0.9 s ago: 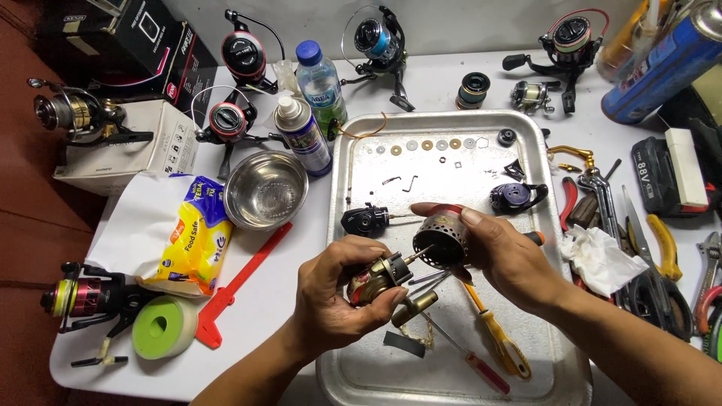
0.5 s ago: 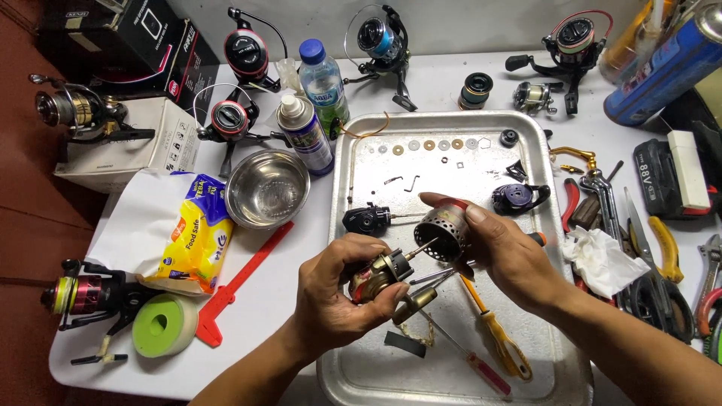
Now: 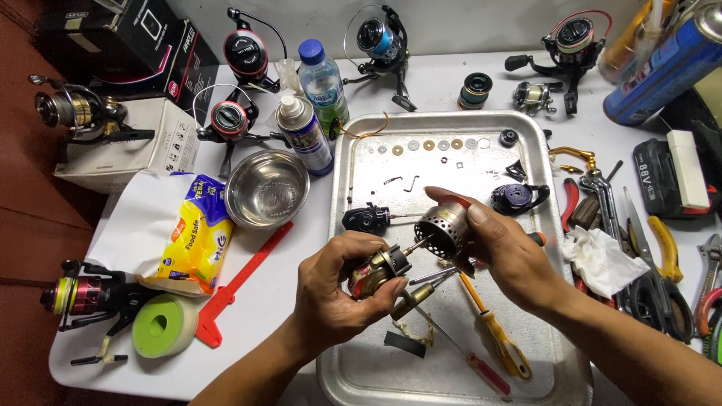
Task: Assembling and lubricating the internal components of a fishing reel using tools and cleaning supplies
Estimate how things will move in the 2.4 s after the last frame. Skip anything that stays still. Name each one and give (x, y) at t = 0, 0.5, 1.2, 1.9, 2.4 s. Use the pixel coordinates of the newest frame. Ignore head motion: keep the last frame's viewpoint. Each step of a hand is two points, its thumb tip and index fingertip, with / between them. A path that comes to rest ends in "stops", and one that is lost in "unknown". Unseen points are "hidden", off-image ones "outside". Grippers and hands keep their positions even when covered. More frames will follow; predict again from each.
gold fishing reel body with shaft: (378, 272) (370, 264) (384, 287) (376, 283) (370, 285)
perforated silver and red reel spool: (443, 230) (476, 199) (488, 224) (474, 230) (464, 250)
left hand: (400, 285)/(376, 250) (387, 280)/(365, 245) (399, 312)/(377, 273) (391, 307)/(367, 266) (383, 309)/(363, 265)
right hand: (475, 207)/(427, 191) (515, 179)/(467, 170) (496, 192)/(437, 210) (487, 199)/(432, 213) (453, 220)/(416, 254)

